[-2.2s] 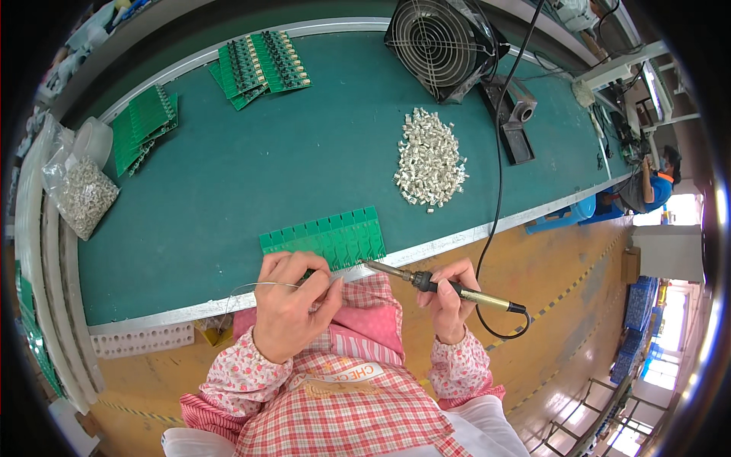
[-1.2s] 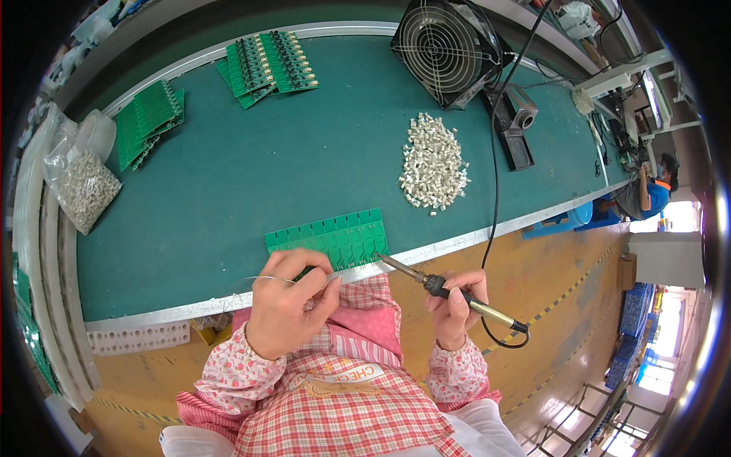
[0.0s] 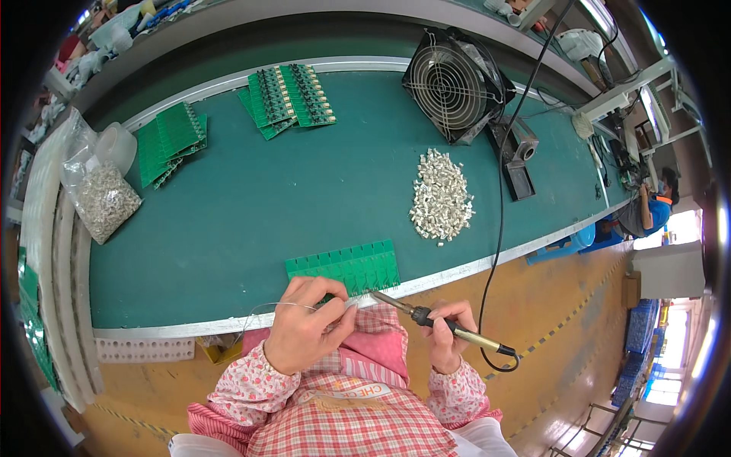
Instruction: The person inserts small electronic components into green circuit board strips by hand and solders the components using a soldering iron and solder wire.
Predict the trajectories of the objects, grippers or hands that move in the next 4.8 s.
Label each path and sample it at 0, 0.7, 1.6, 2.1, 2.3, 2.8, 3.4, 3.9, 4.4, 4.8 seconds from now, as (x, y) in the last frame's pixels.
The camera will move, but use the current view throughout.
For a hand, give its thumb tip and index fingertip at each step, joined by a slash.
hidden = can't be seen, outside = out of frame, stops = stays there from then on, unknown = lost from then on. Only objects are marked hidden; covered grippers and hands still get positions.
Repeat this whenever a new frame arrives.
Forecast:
soldering iron: (437, 321) (430, 320) (427, 324) (423, 322) (423, 323) (419, 324) (414, 326) (420, 324) (405, 323) (404, 331)
solder wire: (286, 303) (281, 305) (273, 310) (276, 307) (277, 309) (266, 311) (269, 310) (255, 307) (261, 310) (265, 311)
left hand: (349, 311)/(335, 319) (341, 309)/(329, 316) (329, 315)/(316, 321) (331, 311)/(320, 318) (333, 311)/(320, 317) (321, 314)/(312, 316) (323, 312)/(313, 318) (308, 313)/(298, 316) (313, 312)/(304, 315) (317, 314)/(306, 316)
right hand: (438, 318)/(438, 314) (426, 317)/(428, 313) (424, 321)/(426, 315) (421, 320)/(421, 313) (421, 322)/(421, 315) (417, 323)/(417, 315) (410, 324)/(412, 317) (421, 321)/(420, 315) (404, 320)/(405, 314) (396, 329)/(401, 322)

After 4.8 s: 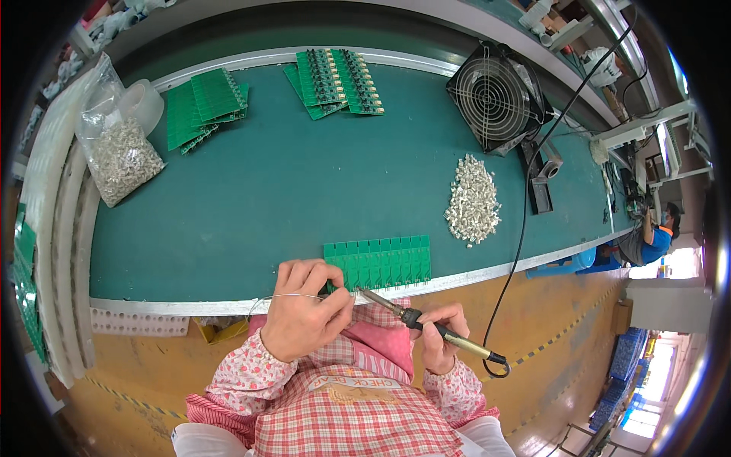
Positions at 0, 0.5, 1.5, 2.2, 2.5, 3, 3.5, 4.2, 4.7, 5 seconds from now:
soldering iron: (428, 326) (431, 324) (420, 321) (410, 323) (410, 322) (408, 324) (444, 322) (509, 310) (523, 307) (574, 246)
solder wire: (291, 295) (275, 290) (280, 292) (271, 293) (271, 293) (274, 295) (261, 287) (271, 187) (177, 107) (238, 132)
green circuit board strip: (377, 263) (378, 262) (377, 262) (377, 263) (377, 263) (377, 263) (377, 263) (354, 223) (217, 89) (225, 75)
left hand: (344, 302)/(335, 303) (329, 299)/(319, 301) (333, 301)/(327, 302) (325, 301)/(320, 299) (324, 302)/(318, 300) (327, 300)/(322, 297) (311, 293)/(297, 300) (322, 208)/(318, 206) (204, 100)/(188, 97) (268, 138)/(260, 139)
right hand: (421, 323)/(426, 317) (428, 323)/(430, 314) (418, 319)/(419, 313) (408, 321)/(410, 314) (409, 321)/(410, 314) (409, 323)/(409, 317) (444, 320)/(445, 312) (507, 296)/(501, 295) (520, 297)/(513, 297) (570, 237)/(566, 239)

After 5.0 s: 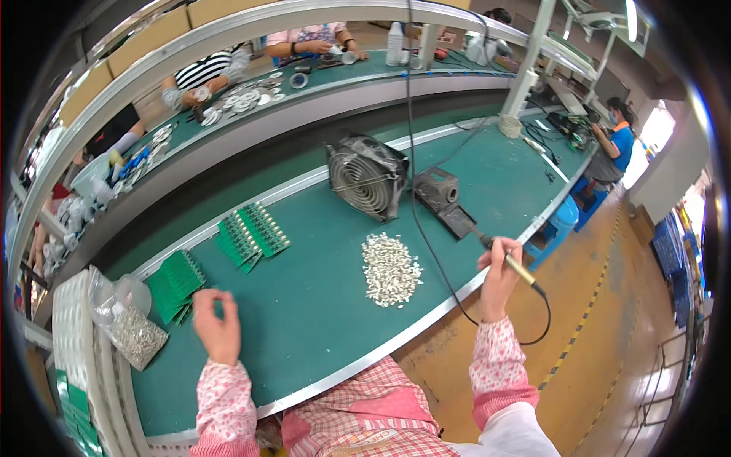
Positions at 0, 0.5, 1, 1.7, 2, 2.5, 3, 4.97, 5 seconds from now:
soldering iron: (498, 250) (471, 204) stops
solder wire: (206, 299) (213, 253) hidden hidden hidden hidden hidden hidden hidden
green circuit board strip: (264, 230) (264, 230) (273, 222) (270, 233) (273, 273) (275, 320) (277, 321) stops
small white component: hidden hidden hidden hidden hidden (330, 298) (318, 300) (334, 273) (329, 276)
left hand: (226, 296)/(222, 298) (250, 224)/(236, 229) (277, 216)/(259, 190) (273, 225)/(258, 197) (263, 253)/(262, 242) (275, 294)/(277, 287) (289, 306)/(283, 293) (290, 314)/(282, 302) (289, 314)/(281, 303)
right hand: (499, 241)/(498, 244) (465, 196)/(462, 195) (409, 289)/(414, 275) (366, 265)/(374, 258) (377, 258)/(383, 253) (340, 289)/(327, 288) (324, 295)/(324, 293) (341, 277)/(343, 274) (333, 281)/(335, 278)

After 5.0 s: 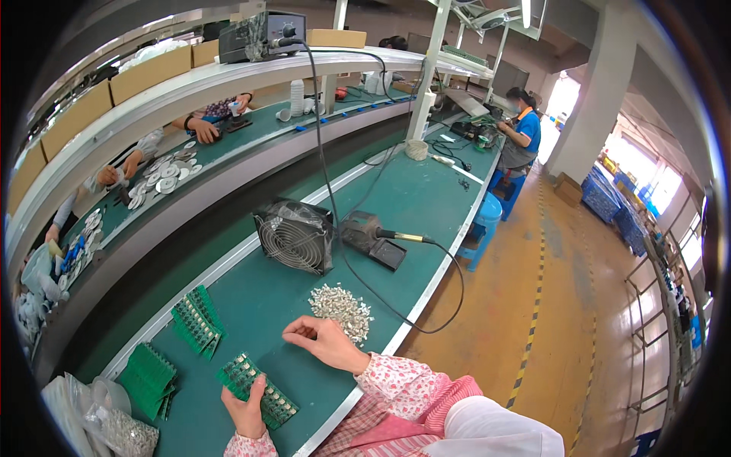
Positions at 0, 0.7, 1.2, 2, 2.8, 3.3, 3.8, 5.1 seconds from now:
green circuit board strip: (258, 391) (261, 389) (263, 390) (254, 389) (256, 384) (257, 385) (260, 386) (274, 394)
small white component: (286, 335) (259, 359) (262, 360) (281, 341) (257, 361) (258, 360) (261, 361) hidden
left hand: (262, 380)/(250, 372) (270, 377)/(255, 364) (275, 379)/(260, 365) (257, 376)/(244, 368) (261, 370)/(251, 363) (265, 372)/(250, 361) (268, 373)/(253, 361) (259, 401)/(251, 395)
right hand: (291, 338)/(292, 335) (262, 358)/(262, 360) (264, 360)/(266, 359) (288, 345)/(289, 340) (261, 360)/(261, 361) (261, 360)/(263, 361) (263, 361)/(268, 359) (277, 399)/(268, 388)

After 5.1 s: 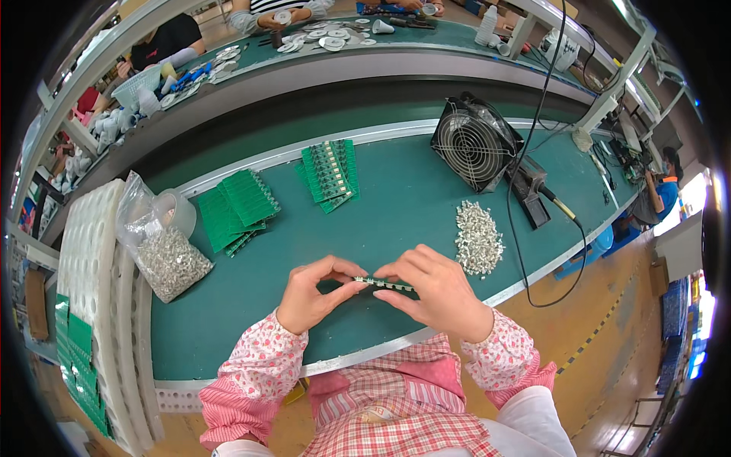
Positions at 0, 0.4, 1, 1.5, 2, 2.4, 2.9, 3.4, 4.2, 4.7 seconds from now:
soldering iron: (549, 195) (549, 195) (549, 195) (567, 229) (433, 329) (419, 335) (423, 327) (424, 315) (439, 308) (420, 318)
solder wire: (306, 268) (310, 282) (308, 283) (312, 291) stops
green circuit board strip: (385, 284) (379, 281) (400, 286) (398, 293) stops
left hand: (360, 285)/(354, 275) (365, 299)/(356, 283) (359, 301)/(355, 286) (357, 313)/(343, 308) (358, 314)/(336, 312) (354, 314)/(337, 313) (356, 314)/(341, 310) (356, 315)/(344, 310) (359, 315)/(348, 309) (357, 316)/(335, 316)
right hand: (388, 291)/(389, 276) (346, 291)/(348, 279) (570, 219)/(562, 214) (570, 231)/(573, 226) (428, 343)/(443, 320) (415, 349)/(424, 329) (422, 334)/(435, 321) (427, 321)/(433, 311) (449, 314)/(452, 304) (427, 326)/(430, 315)

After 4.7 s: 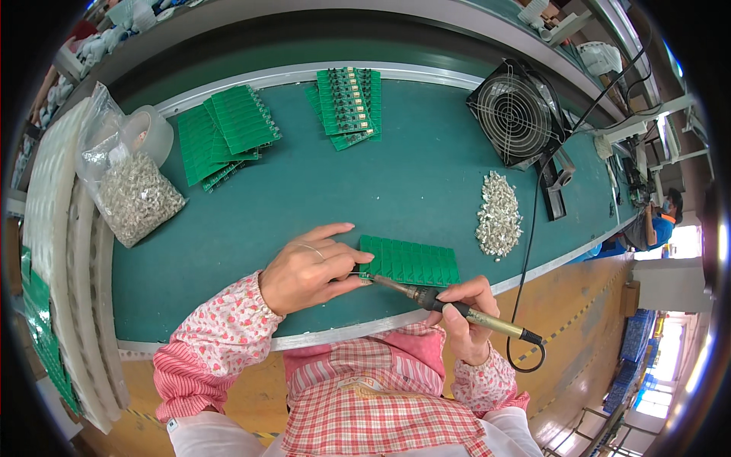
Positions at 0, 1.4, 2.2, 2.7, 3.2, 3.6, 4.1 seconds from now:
soldering iron: (449, 305) (487, 269) (463, 275) (560, 286) (577, 195) stops
solder wire: (311, 247) (301, 218) (335, 252) (335, 263) (315, 193) (389, 158) (400, 165)
green circuit board strip: (409, 260) (409, 248) (402, 247) (405, 249) (392, 246) (393, 229) (390, 233)
left hand: (359, 282)/(334, 280) (348, 253)/(339, 246) (375, 266)/(369, 269) (379, 273)/(366, 278) (378, 239)/(346, 207) (397, 214)/(390, 190) (407, 227)/(399, 204)
right hand: (443, 308)/(447, 296) (453, 266)/(473, 247) (436, 270)/(447, 255) (533, 267)/(536, 260) (577, 189)/(569, 184) (479, 240)/(486, 232) (480, 235)/(487, 229)

